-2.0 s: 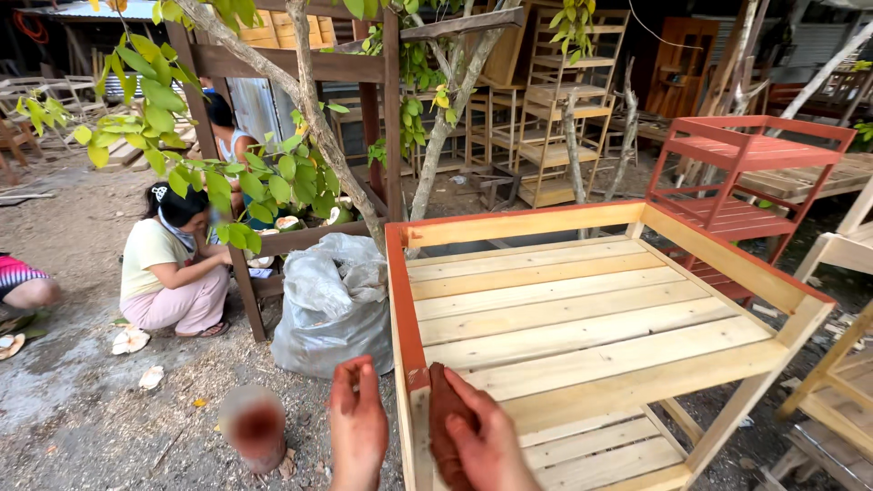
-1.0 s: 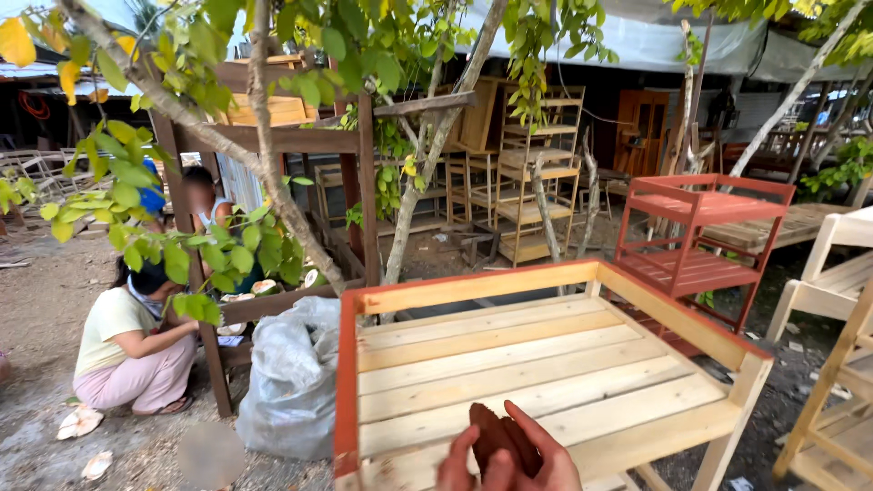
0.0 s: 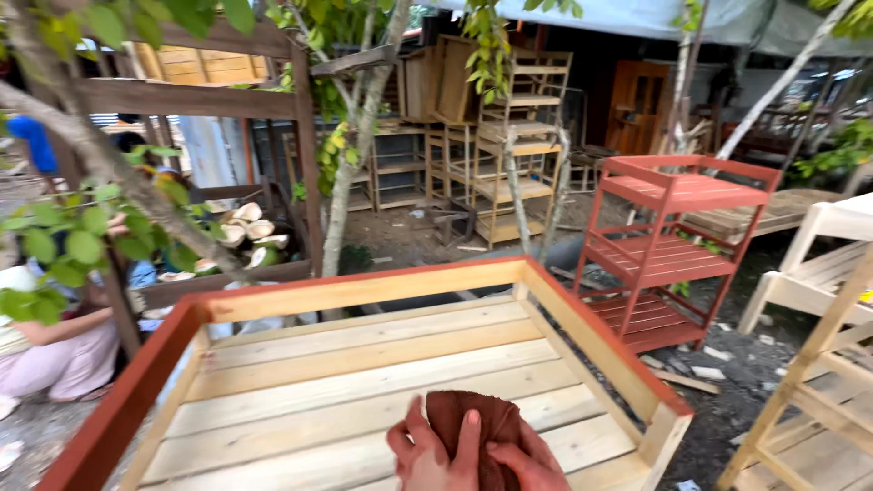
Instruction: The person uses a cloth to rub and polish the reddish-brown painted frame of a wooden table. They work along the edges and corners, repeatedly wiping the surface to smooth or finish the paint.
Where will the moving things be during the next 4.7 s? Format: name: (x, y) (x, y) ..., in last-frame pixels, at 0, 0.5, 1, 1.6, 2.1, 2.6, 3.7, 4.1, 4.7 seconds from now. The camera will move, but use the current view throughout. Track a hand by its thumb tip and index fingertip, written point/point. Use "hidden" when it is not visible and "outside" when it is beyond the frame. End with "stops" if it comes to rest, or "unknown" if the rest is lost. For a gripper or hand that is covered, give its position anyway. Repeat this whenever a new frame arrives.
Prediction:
reddish-brown stained cloth: (477, 430) (560, 410) (580, 407) (562, 365) (522, 313) (527, 309) (616, 424) (584, 387) (647, 445)
left hand: (468, 415)/(421, 399) (559, 381)/(555, 358) (583, 404)/(553, 400) (555, 342)/(528, 342) (516, 280)/(499, 286) (522, 280)/(511, 287) (627, 431)/(614, 426) (579, 353)/(573, 357) (659, 451)/(632, 436)
right hand: (494, 443)/(489, 401) (592, 361)/(576, 330) (614, 366)/(596, 363) (592, 367)/(582, 363) (566, 338)/(555, 337) (589, 349)/(580, 348) (602, 360)/(586, 361) (645, 385)/(629, 373) (653, 391)/(635, 382)

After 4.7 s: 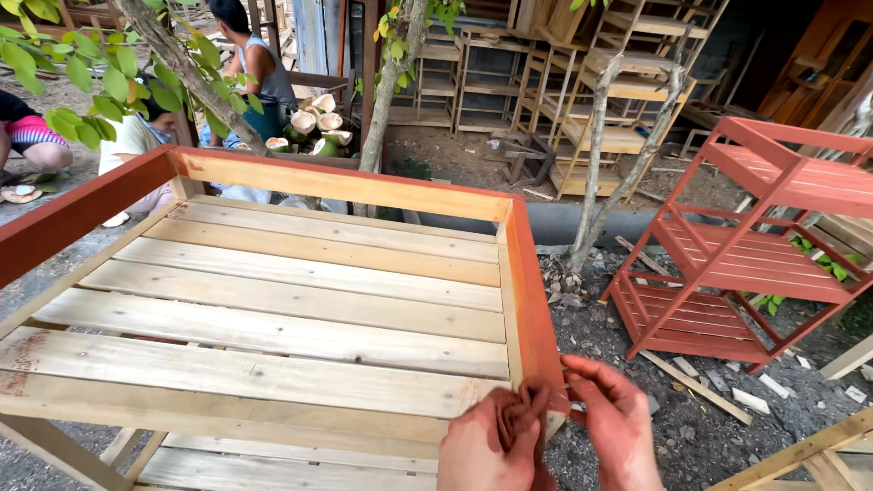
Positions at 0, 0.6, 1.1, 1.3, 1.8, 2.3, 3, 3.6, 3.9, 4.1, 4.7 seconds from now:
reddish-brown stained cloth: (524, 423) (524, 426) (512, 427) (531, 395) (527, 387) (526, 400) (538, 411) (525, 370) (518, 341) (519, 356) (503, 299)
left hand: (531, 433)/(516, 408) (533, 421)/(516, 385) (520, 416)/(507, 417) (529, 382)/(513, 369) (532, 396)/(518, 374) (532, 404)/(528, 383) (548, 407)/(533, 400) (530, 339)/(513, 325) (518, 297)/(501, 284) (518, 302)/(508, 303) (508, 258)/(500, 261)
right hand: (577, 377)/(566, 361) (587, 391)/(576, 375) (584, 396)/(572, 381) (582, 388)/(569, 375) (590, 382)/(577, 367) (588, 367)/(576, 352) (587, 359)/(577, 344) (586, 352)/(576, 339) (584, 337)/(572, 326) (582, 337)/(570, 326) (582, 324)/(575, 314)

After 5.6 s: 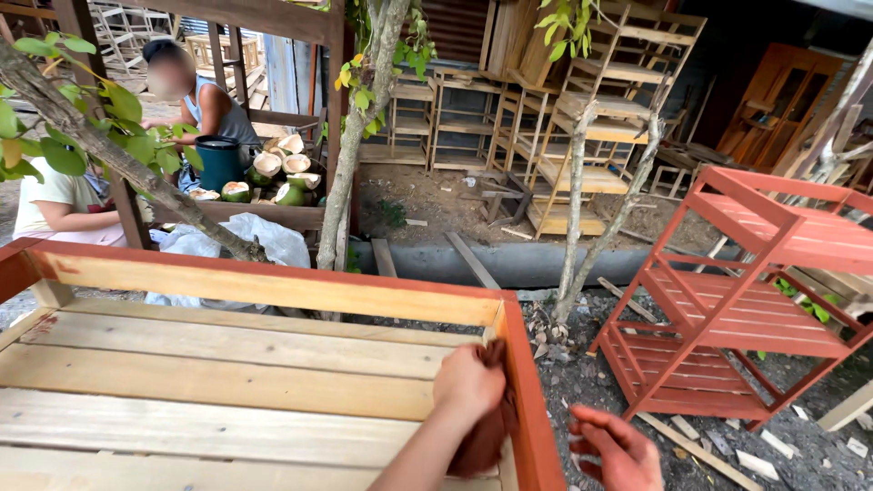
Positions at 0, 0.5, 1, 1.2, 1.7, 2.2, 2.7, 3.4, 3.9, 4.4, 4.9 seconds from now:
reddish-brown stained cloth: (488, 416) (487, 384) (496, 351) (494, 356) (476, 396) (482, 391) (488, 384) (482, 390) (509, 404) (499, 419) outside
left hand: (498, 358)/(489, 365) (491, 328)/(491, 313) (496, 309)/(491, 303) (496, 311)/(495, 300) (490, 353)/(488, 335) (484, 332)/(485, 333) (495, 329)/(497, 316) (496, 334)/(497, 333) (512, 403)/(510, 397) (500, 368)/(503, 367) outside/(532, 489)
right hand: (589, 427)/(579, 411) (556, 362)/(545, 351) (522, 316)/(515, 301) (521, 317)/(515, 303) (529, 307)/(521, 304) (535, 304)/(521, 304) (536, 304)/(521, 304) (533, 304)/(519, 302) (538, 299)/(519, 302) (589, 342)/(565, 348) (607, 421)/(574, 417)

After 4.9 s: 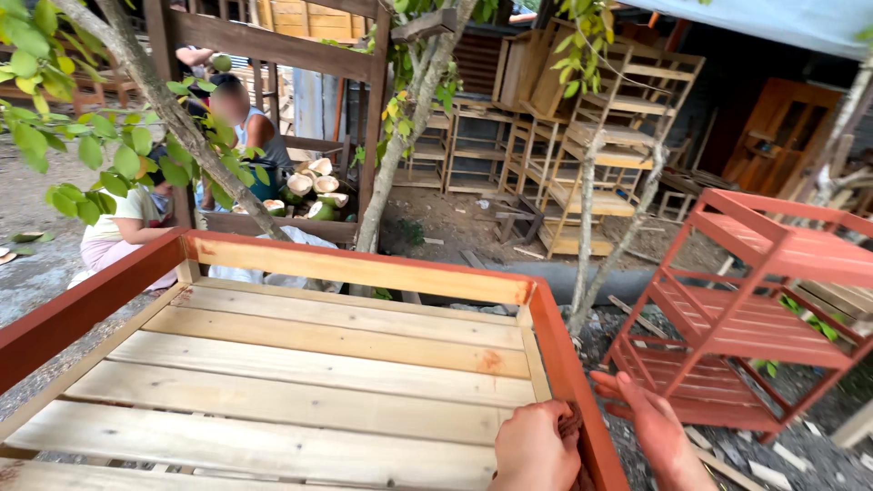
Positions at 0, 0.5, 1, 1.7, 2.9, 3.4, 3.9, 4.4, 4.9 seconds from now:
reddish-brown stained cloth: (567, 436) outside outside outside outside outside outside outside outside
left hand: (573, 438)/(568, 419) outside/(582, 475) outside outside outside outside outside outside outside
right hand: (624, 377)/(597, 380) (654, 438)/(627, 423) outside outside outside outside outside outside outside

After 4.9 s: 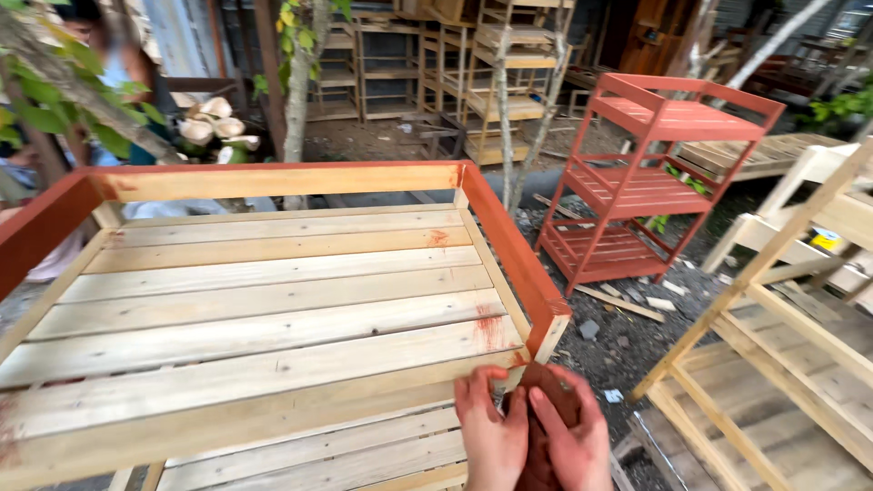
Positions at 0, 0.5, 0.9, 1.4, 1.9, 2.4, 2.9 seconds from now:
reddish-brown stained cloth: (543, 423) (533, 406) (536, 444) (517, 409) (523, 433) (537, 432) (550, 387)
left hand: (517, 390)/(503, 377) (488, 370)/(490, 351) (489, 374)/(490, 356) (493, 374)/(497, 352) (492, 373)/(494, 352) (509, 378)/(510, 373) (535, 341)/(535, 331)
right hand: (535, 396)/(548, 370) (528, 381)/(539, 346) (536, 380)/(534, 358) (525, 378)/(527, 355) (537, 391)/(532, 366) (552, 400)/(558, 379) (547, 354)/(572, 346)

